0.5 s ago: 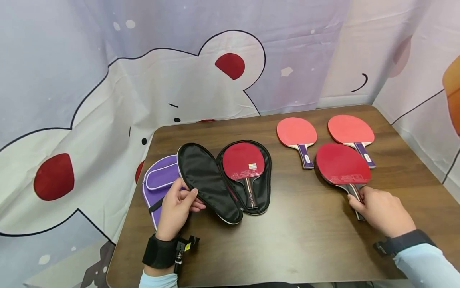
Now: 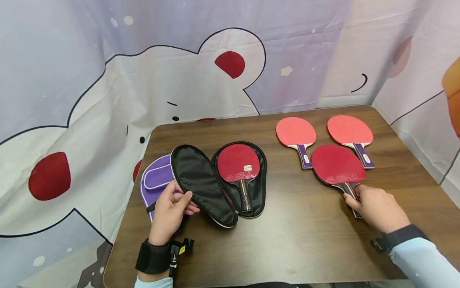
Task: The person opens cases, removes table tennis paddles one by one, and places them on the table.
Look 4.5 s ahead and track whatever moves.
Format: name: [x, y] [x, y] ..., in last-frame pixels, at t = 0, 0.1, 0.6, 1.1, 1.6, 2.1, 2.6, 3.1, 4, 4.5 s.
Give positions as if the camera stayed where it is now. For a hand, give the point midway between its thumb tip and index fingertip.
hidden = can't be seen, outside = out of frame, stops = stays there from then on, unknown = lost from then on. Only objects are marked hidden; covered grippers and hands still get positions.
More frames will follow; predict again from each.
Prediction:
dark red paddle with white sticker: [239, 168] [239, 168] [239, 168] [239, 168] [236, 170] [261, 169] [279, 172] [281, 175] stops
maroon paddle case with black lining: [219, 183] [219, 183] [219, 184] [220, 186] [219, 186] [210, 193] [209, 197] [218, 197] [227, 192] [230, 193]
left hand: [189, 195] [188, 195] [190, 196] [199, 200] [204, 199] [185, 201] [182, 203] [205, 197] [236, 188] [251, 188]
right hand: [355, 201] [356, 200] [358, 200] [270, 195] [250, 198] [277, 199] [293, 202] [295, 206] [303, 194] [301, 195]

